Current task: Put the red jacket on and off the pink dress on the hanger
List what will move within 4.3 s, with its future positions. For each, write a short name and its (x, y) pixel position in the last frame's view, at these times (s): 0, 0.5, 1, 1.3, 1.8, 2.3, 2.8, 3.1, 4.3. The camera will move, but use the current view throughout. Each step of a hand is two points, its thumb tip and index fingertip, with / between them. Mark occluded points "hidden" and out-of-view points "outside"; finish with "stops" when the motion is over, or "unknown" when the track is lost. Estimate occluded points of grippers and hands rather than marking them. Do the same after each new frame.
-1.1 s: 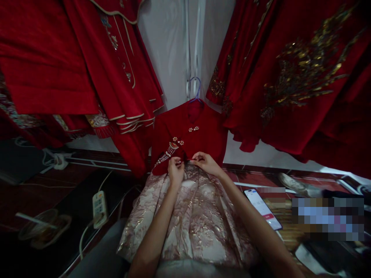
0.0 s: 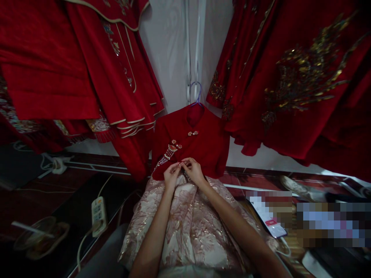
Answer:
red jacket with gold clasps: (191, 144) (190, 144) (191, 146) (191, 147) (192, 147) (194, 147) (198, 145) (200, 145) (219, 148)
left hand: (181, 167)/(179, 163) (181, 168)/(180, 165) (182, 167)/(181, 166) (183, 169)/(182, 167) (182, 169)/(182, 168) (178, 145)/(179, 145) (179, 144)/(178, 146) (179, 145)/(177, 145) (197, 135)/(198, 135)
right hand: (183, 164)/(182, 162) (185, 164)/(184, 161) (195, 160)/(196, 157) (191, 164)/(190, 161) (186, 168)/(186, 166) (193, 163)/(191, 161) (193, 162)/(191, 160) (195, 162)/(193, 160) (210, 171)/(205, 169)

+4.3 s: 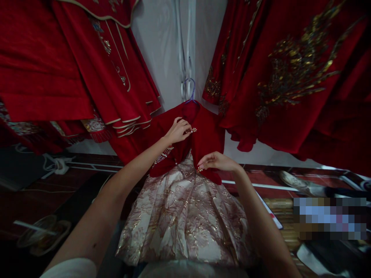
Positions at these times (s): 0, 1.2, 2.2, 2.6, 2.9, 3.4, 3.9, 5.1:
red jacket with gold clasps: (196, 144) (181, 113) (145, 155) (150, 161) stops
pink brocade dress: (184, 212) (184, 212) (184, 212) (183, 190) (185, 193) (185, 197) stops
purple wire hanger: (191, 99) (191, 99) (185, 109) (189, 109) stops
left hand: (191, 133)/(192, 132) (156, 115)/(159, 110) unknown
right hand: (202, 168)/(198, 166) (197, 123)/(208, 118) (211, 128)/(218, 135) (223, 125)/(220, 130) (215, 144)/(213, 143) (216, 148)/(217, 160) (213, 156)/(215, 159) unknown

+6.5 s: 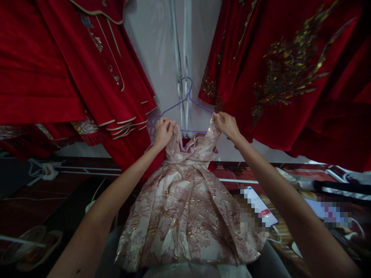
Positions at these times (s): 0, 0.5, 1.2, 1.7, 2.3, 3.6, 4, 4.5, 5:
red jacket with gold clasps: (154, 166) (154, 166) (154, 166) (150, 157) (170, 135) (176, 119) (186, 118) (187, 123) (182, 120)
pink brocade dress: (187, 196) (186, 196) (186, 194) (186, 193) (187, 194) (184, 210) stops
purple wire hanger: (188, 110) (187, 110) (190, 109) (190, 108) (193, 107) (182, 103) stops
left hand: (173, 124)/(174, 126) (144, 127)/(146, 128) (154, 121)/(156, 123) (146, 151)/(145, 149) (179, 105)/(175, 102) (167, 117)/(164, 108) (165, 119)/(163, 109) (169, 122)/(165, 112) (168, 122)/(164, 114)
right hand: (213, 115)/(215, 121) (215, 112)/(217, 120) (215, 109)/(215, 114) (214, 109)/(214, 114) (213, 109)/(214, 114) (197, 112)/(200, 110) (229, 115)/(226, 110) (219, 117)/(223, 116) (187, 123)/(190, 122)

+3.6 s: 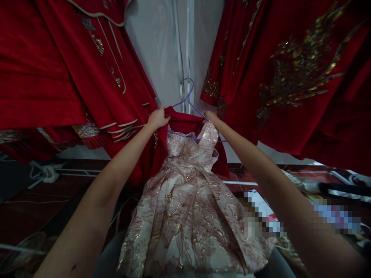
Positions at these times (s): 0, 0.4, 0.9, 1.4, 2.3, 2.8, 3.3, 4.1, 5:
red jacket with gold clasps: (183, 124) (193, 122) (195, 128) (191, 126) (192, 149) (188, 147) (188, 149) (192, 141) (187, 139)
left hand: (170, 120)/(166, 111) (168, 122)/(166, 111) (172, 125)/(168, 115) (170, 125)/(167, 116) (187, 136)/(185, 132) (186, 139)/(186, 137) (187, 138)/(188, 137) (191, 134)/(190, 136) (176, 149)/(172, 145)
right hand: (201, 115)/(203, 113) (234, 118)/(231, 112) (224, 120)/(227, 119) (191, 126)/(193, 125) (195, 127)/(190, 129) (188, 135)/(188, 132) (190, 136)/(189, 131) (197, 150)/(199, 142) (177, 147)/(179, 142)

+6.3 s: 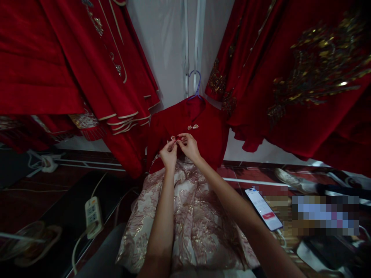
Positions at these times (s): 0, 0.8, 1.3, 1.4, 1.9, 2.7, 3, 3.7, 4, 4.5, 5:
left hand: (176, 143)/(175, 140) (173, 159)/(167, 153) (173, 161)/(172, 159) (174, 155)/(171, 155) (183, 163)/(182, 158) (185, 161)/(184, 160) (185, 161)/(184, 159) (186, 163)/(185, 162) (186, 163)/(186, 163) (186, 161)/(182, 158) (185, 165)/(185, 161)
right hand: (179, 140)/(178, 136) (192, 156)/(192, 153) (188, 165)/(190, 161) (188, 164)/(190, 162) (193, 159)/(196, 158) (187, 159)/(185, 158) (187, 159)/(186, 157) (188, 160)/(187, 158) (188, 161)/(187, 158) (187, 161)/(189, 156) (189, 162)/(191, 158)

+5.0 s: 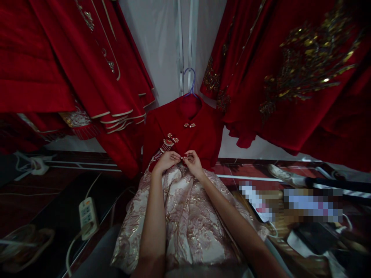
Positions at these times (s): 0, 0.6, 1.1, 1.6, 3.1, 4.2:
red jacket with gold clasps: (184, 135) (185, 135) (185, 135) (184, 135) (194, 138) (194, 132)
left hand: (181, 162)/(181, 158) (181, 160)/(181, 157) (184, 160)/(180, 157) (185, 160)/(180, 158) (192, 126)/(191, 122) (171, 111)/(175, 99)
right hand: (184, 159)/(187, 154) (185, 158)/(186, 156) (186, 159)/(186, 157) (186, 159)/(185, 156) (194, 165)/(192, 159) (187, 111)/(198, 113)

